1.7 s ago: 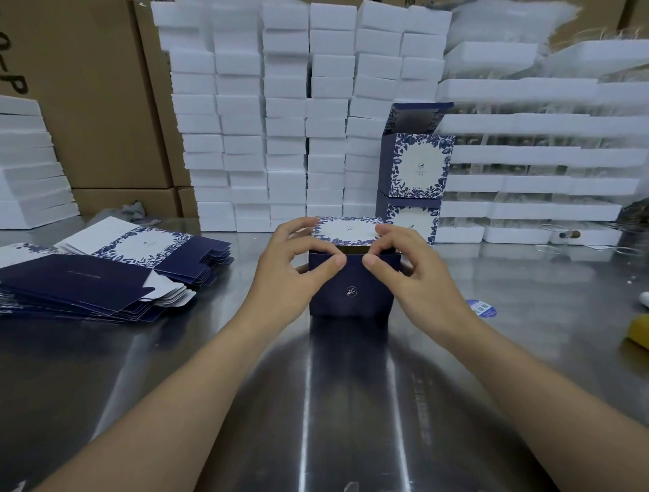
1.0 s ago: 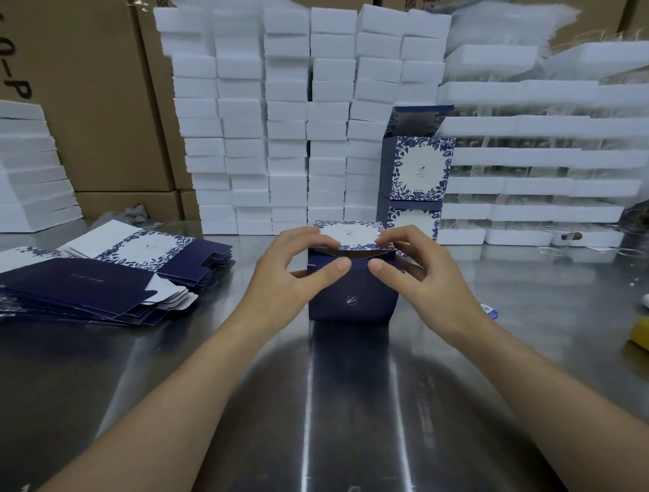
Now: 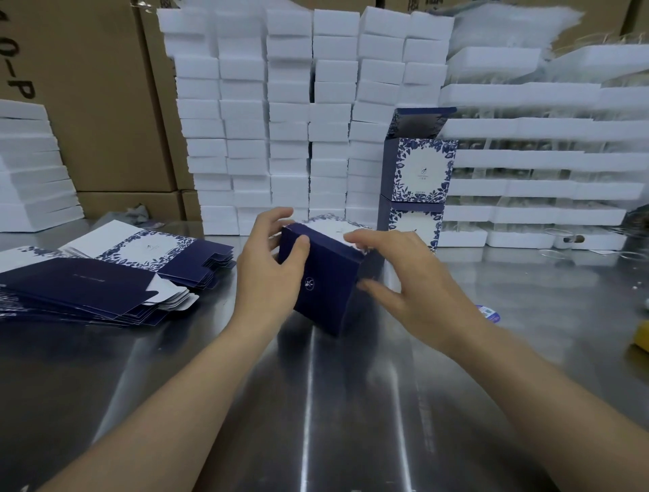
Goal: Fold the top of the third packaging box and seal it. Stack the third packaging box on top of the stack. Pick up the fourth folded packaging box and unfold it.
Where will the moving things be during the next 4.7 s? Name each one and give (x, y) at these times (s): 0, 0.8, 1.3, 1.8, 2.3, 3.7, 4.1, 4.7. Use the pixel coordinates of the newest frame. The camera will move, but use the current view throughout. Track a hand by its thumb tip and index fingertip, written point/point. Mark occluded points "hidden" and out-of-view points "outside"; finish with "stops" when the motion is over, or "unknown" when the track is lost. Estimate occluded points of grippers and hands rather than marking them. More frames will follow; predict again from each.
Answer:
navy floral packaging box: (330, 274) (346, 268) (393, 200) (424, 94) (427, 102) (424, 98) stops
navy floral folding box blank: (76, 281) (76, 281) (76, 281) (76, 281) (76, 281) (67, 277) (61, 264) (201, 163)
left hand: (300, 235)/(294, 209) (337, 243)/(345, 235) (337, 249)/(342, 234) (336, 270)/(339, 257) (339, 275)/(344, 261) unknown
right hand: (363, 282)/(350, 236) (334, 304)/(375, 222) (374, 218)/(434, 148) (396, 97)/(453, 50) (394, 110)/(455, 57) (162, 279)/(193, 232) (146, 248)/(188, 205) (295, 164)/(308, 171)

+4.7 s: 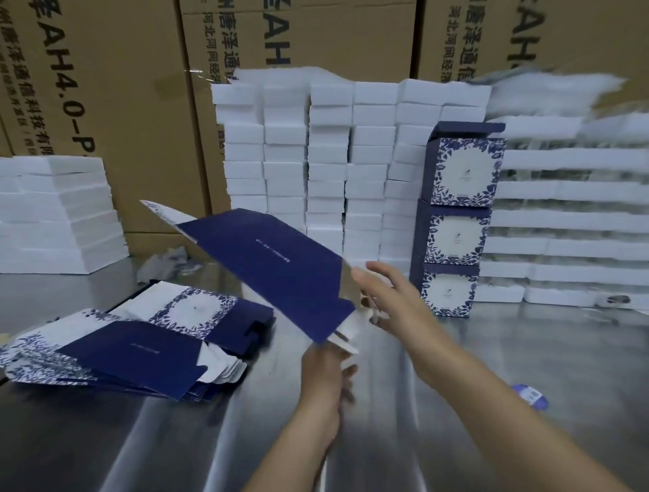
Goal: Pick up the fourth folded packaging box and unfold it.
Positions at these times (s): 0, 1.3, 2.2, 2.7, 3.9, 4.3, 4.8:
navy floral folding box blank: (266, 264) (355, 307) (378, 379) (381, 399) (378, 354) (383, 366) (373, 353)
left hand: (345, 343)/(357, 335) (310, 291)/(281, 266) (338, 362)/(339, 354) (340, 345)/(345, 359) (307, 312)/(327, 328) (319, 329)/(319, 346) (302, 305)/(327, 326)
right hand: (355, 271)/(359, 260) (422, 332)/(384, 329) (416, 362)/(399, 366) (412, 382)/(405, 373) (426, 339)/(413, 343) (433, 347)/(426, 353) (438, 326)/(433, 319)

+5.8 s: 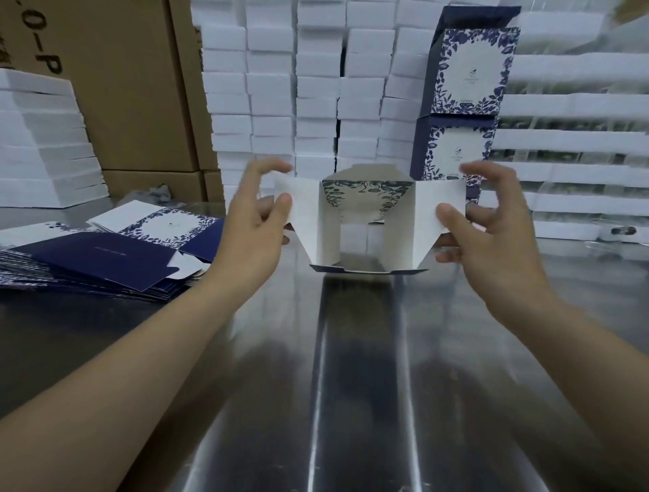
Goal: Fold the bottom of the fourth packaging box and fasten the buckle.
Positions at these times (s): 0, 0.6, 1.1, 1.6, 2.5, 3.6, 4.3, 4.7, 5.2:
navy floral folding box blank: (366, 223) (365, 233) (366, 216) (369, 210) (404, 202) (378, 189) (371, 190) (371, 191) (376, 186)
left hand: (281, 195)/(295, 174) (342, 284)/(323, 186) (341, 229)/(306, 164) (334, 219)/(302, 158) (386, 241)/(336, 214) (373, 247)/(358, 273) (372, 247)/(366, 275) (366, 249)/(360, 273) (345, 247)/(344, 266)
right hand: (447, 203)/(459, 172) (396, 273)/(426, 178) (373, 225)/(375, 248) (369, 229)/(357, 261) (392, 236)/(393, 267) (369, 246)/(380, 268) (384, 253)/(395, 271) (386, 255)/(396, 270) (389, 250)/(398, 270)

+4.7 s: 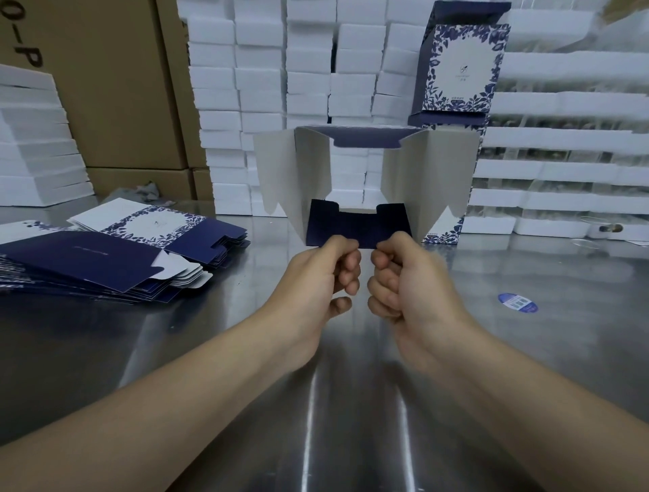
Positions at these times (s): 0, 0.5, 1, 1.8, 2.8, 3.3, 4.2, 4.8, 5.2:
navy floral folding box blank: (361, 188) (367, 182) (369, 182) (353, 183) (353, 179) (361, 189) (389, 183) (400, 180) (408, 179)
left hand: (356, 247)/(350, 272) (336, 245)/(334, 265) (333, 237)/(336, 261) (321, 238)/(320, 257) (315, 223)/(299, 256) (310, 221)/(291, 253) (346, 243)/(354, 274) (343, 250)/(341, 276) (353, 248)/(344, 280)
right hand: (378, 253)/(387, 269) (380, 248)/(389, 268) (396, 248)/(405, 263) (380, 235)/(396, 256) (426, 191)/(386, 258) (402, 208)/(422, 264) (408, 221)/(407, 255) (356, 252)/(365, 279) (366, 250)/(382, 274)

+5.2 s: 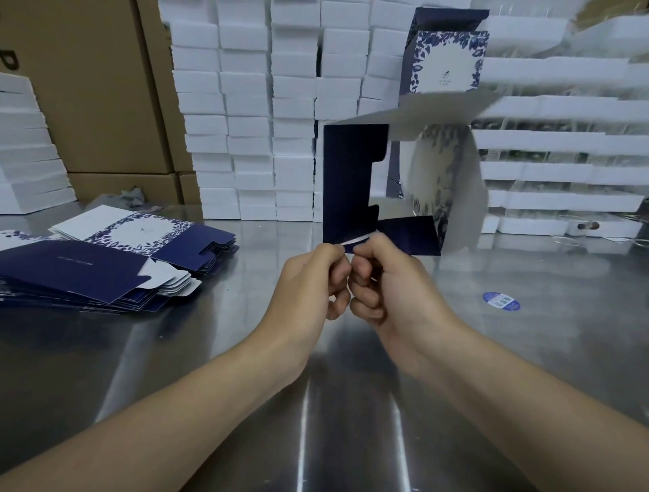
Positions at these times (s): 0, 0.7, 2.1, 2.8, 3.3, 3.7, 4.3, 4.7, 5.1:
navy floral folding box blank: (392, 186) (358, 186) (345, 224) (365, 245) (337, 241) (299, 194) (316, 189) (328, 184) (332, 186)
left hand: (340, 253)/(333, 285) (349, 247)/(340, 286) (343, 236)/(269, 175) (293, 205)/(319, 212) (293, 224)/(306, 231) (286, 220)/(290, 228) (297, 219)/(305, 226) (339, 222)/(341, 255) (349, 246)/(345, 270)
right hand: (353, 255)/(370, 279) (348, 254)/(365, 276) (408, 230)/(423, 258) (415, 188)/(410, 209) (359, 225)/(379, 179) (286, 293)/(312, 328) (354, 249)/(345, 276) (366, 246)/(362, 276) (347, 256)/(349, 280)

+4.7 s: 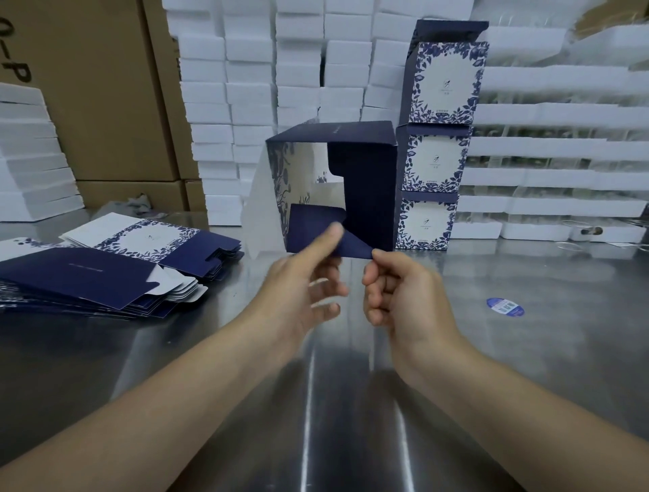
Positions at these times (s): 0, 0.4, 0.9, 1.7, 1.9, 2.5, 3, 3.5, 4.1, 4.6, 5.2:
navy floral folding box blank: (333, 193) (337, 195) (347, 191) (355, 194) (361, 195) (369, 185) (366, 202) (357, 242) (340, 241) stops
left hand: (343, 229)/(345, 262) (354, 253)/(350, 277) (343, 245)/(337, 272) (337, 246)/(336, 274) (340, 246)/(333, 274) (356, 250)/(346, 287) (335, 246)/(353, 287) (342, 278)/(310, 196) (325, 289)/(321, 215) (337, 286)/(328, 234) (334, 284)/(329, 228)
right hand: (370, 253)/(366, 283) (352, 263)/(354, 286) (374, 257)/(379, 275) (365, 261)/(378, 281) (370, 260)/(383, 279) (349, 253)/(369, 289) (374, 234)/(387, 239) (400, 215)/(418, 195) (392, 283)/(363, 216) (358, 288)/(361, 220) (344, 290)/(365, 201)

